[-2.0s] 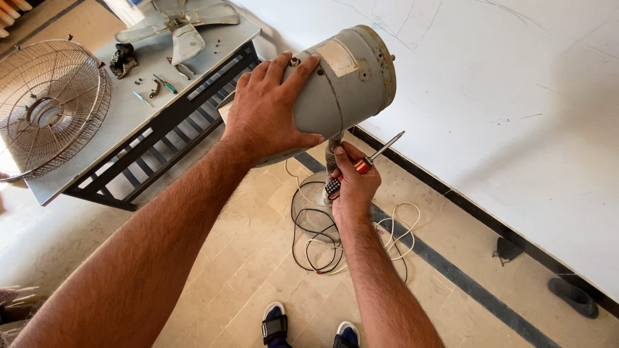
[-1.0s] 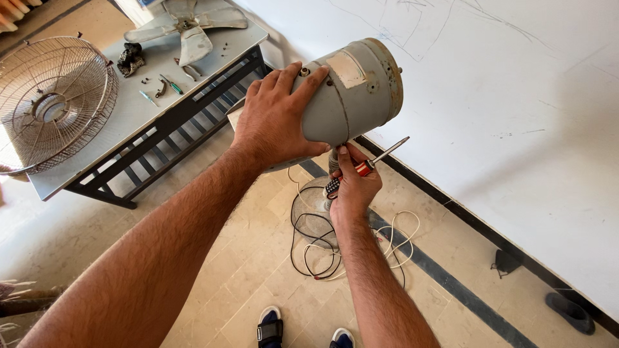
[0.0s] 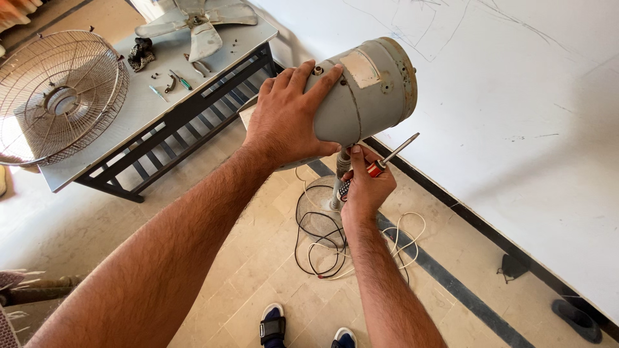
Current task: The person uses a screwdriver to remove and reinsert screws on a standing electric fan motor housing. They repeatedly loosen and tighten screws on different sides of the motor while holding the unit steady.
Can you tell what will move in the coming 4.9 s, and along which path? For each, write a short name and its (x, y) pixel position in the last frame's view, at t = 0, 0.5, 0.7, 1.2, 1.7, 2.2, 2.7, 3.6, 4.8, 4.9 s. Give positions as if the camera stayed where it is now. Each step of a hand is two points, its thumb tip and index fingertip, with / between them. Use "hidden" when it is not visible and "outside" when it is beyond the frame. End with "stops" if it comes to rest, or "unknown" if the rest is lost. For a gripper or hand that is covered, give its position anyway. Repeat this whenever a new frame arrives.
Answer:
screwdriver with red stars-and-stripes handle: (378, 167) (377, 165) (377, 165) (375, 165) (373, 166) (378, 165) (374, 165) (370, 191) stops
right hand: (356, 147)/(354, 147) (355, 147)/(354, 147) (352, 149)/(355, 146) (353, 147)/(352, 148) (353, 148)/(352, 150) (357, 147)/(354, 148) (354, 150)/(350, 151) (356, 193)/(370, 184) stops

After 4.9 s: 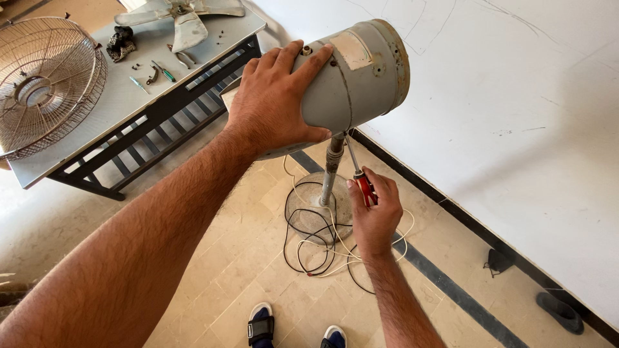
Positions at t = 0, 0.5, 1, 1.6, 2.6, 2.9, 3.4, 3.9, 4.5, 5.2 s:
screwdriver with red stars-and-stripes handle: (360, 177) (358, 176) (356, 177) (354, 171) (351, 175) (351, 177) (350, 184) stops
left hand: (323, 138)/(326, 47) (324, 133)/(332, 58) (343, 173)/(350, 174) (356, 168)/(356, 163) (357, 185)/(353, 180) (355, 188)/(353, 180) (353, 189)/(350, 182) (347, 190)/(348, 184) stops
right hand: (350, 183)/(363, 170) (348, 180)/(360, 168) (348, 184)/(376, 157) (361, 206)/(372, 177) (364, 214)/(366, 199) (362, 212)/(362, 199) (357, 220)/(360, 204) (360, 219)/(359, 205) (355, 224)/(357, 205) (354, 221)/(356, 204)

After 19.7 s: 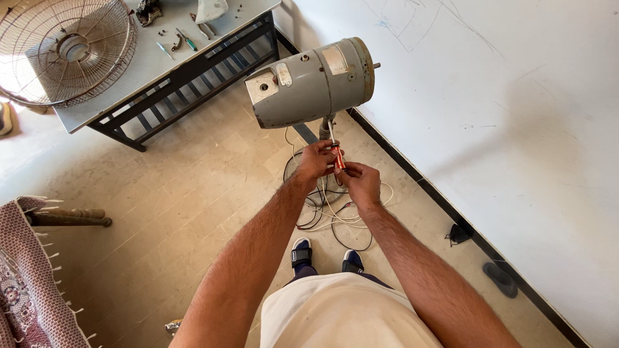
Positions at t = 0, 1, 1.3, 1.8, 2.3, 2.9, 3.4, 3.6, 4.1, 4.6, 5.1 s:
screwdriver with red stars-and-stripes handle: (336, 150) (331, 151) (327, 157) (264, 148) (151, 62) outside outside outside outside (253, 7) outside
left hand: (335, 150)/(337, 143) (331, 152)/(331, 145) (324, 156)/(326, 150) (231, 118)/(234, 117) (70, 24)/(79, 29) outside outside outside outside outside outside
right hand: (336, 170)/(340, 166) (336, 170)/(335, 166) (327, 185)/(332, 170) (272, 174)/(275, 152) (155, 76)/(163, 63) outside outside outside outside (248, 7)/(251, 7) outside

